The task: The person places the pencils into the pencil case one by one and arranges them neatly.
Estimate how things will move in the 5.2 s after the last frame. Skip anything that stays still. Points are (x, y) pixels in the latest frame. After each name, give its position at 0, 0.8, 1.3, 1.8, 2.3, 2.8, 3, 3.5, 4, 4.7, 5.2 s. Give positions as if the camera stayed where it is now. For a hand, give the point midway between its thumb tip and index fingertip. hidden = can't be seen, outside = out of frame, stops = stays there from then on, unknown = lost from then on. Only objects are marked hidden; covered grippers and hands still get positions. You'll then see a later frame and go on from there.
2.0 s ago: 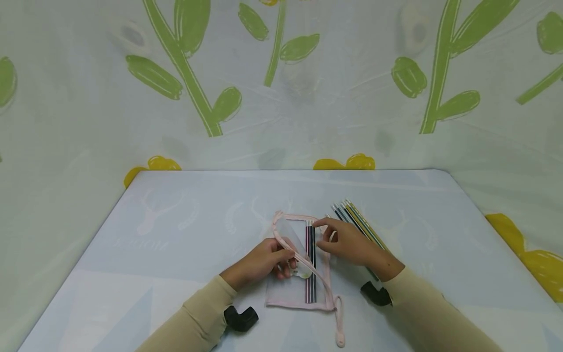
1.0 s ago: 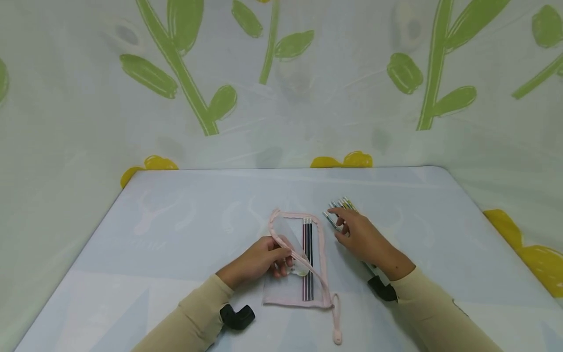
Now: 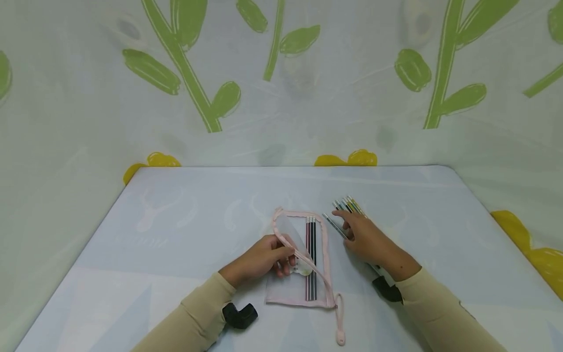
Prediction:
teal pencil: (351, 242) (353, 243) (351, 240) (347, 236) (343, 234) (340, 233) (339, 233) (336, 235) (332, 239) (326, 247) (326, 252)
right hand: (337, 227) (338, 226) (338, 221) (338, 213) (340, 209) (339, 207) (339, 207) (336, 208) (332, 212) (327, 220) (326, 222)

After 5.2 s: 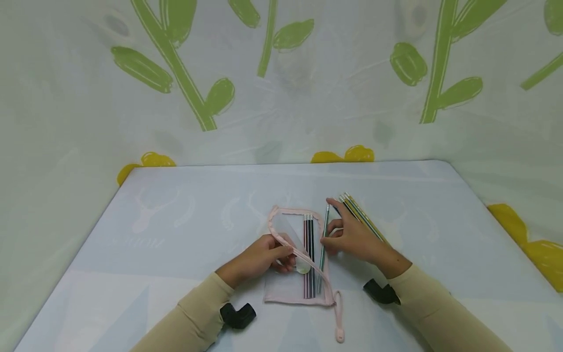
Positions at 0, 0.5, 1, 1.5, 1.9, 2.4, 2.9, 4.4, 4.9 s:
teal pencil: (323, 249) (318, 254) (315, 255) stops
right hand: (323, 219) (314, 226) (310, 229) (308, 230) (307, 228) (308, 229) (321, 222) (339, 213) (338, 216)

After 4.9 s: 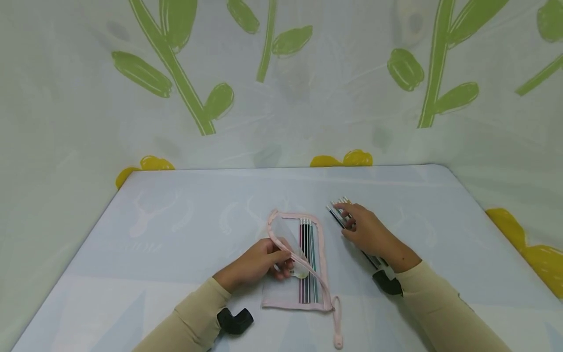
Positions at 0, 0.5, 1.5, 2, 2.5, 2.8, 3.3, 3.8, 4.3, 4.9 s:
dark blue striped pencil: (353, 240) (350, 244) (351, 238) (349, 236) (345, 234) (343, 236) (336, 235) (331, 238) (327, 244) (324, 248)
right hand: (337, 219) (336, 221) (336, 221) (338, 212) (338, 208) (336, 209) (335, 207) (330, 211) (327, 216) (322, 221)

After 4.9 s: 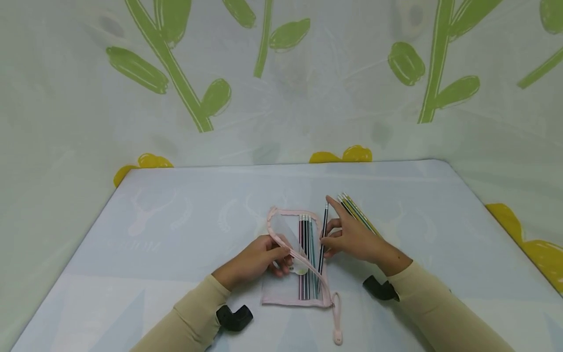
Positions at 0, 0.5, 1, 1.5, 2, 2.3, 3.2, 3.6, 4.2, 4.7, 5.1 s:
dark blue striped pencil: (323, 245) (321, 245) (322, 245) (320, 251) (317, 258) (316, 261) stops
right hand: (321, 218) (321, 217) (323, 217) (319, 222) (315, 228) (313, 232) (313, 230) (326, 217) (336, 214) (340, 214) (341, 215)

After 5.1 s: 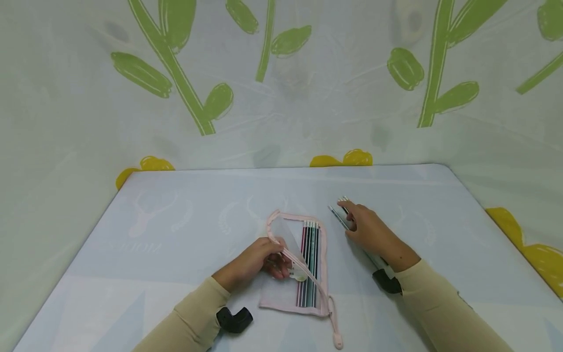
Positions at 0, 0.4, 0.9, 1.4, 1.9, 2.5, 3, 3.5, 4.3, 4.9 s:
teal pencil: (354, 240) (353, 240) (354, 236) (348, 232) (340, 230) (331, 228) (324, 236) (321, 249) (317, 255) (314, 258)
right hand: (341, 217) (341, 218) (340, 217) (342, 206) (340, 201) (334, 201) (325, 211) (318, 221) (309, 225) (307, 229)

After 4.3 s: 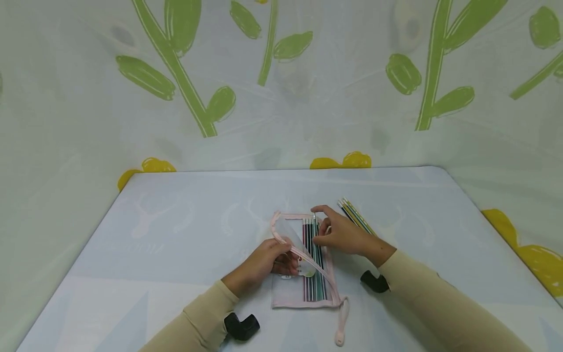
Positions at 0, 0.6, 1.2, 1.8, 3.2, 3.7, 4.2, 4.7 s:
right hand: (310, 226) (308, 230) (308, 229) (323, 222) (346, 217) stops

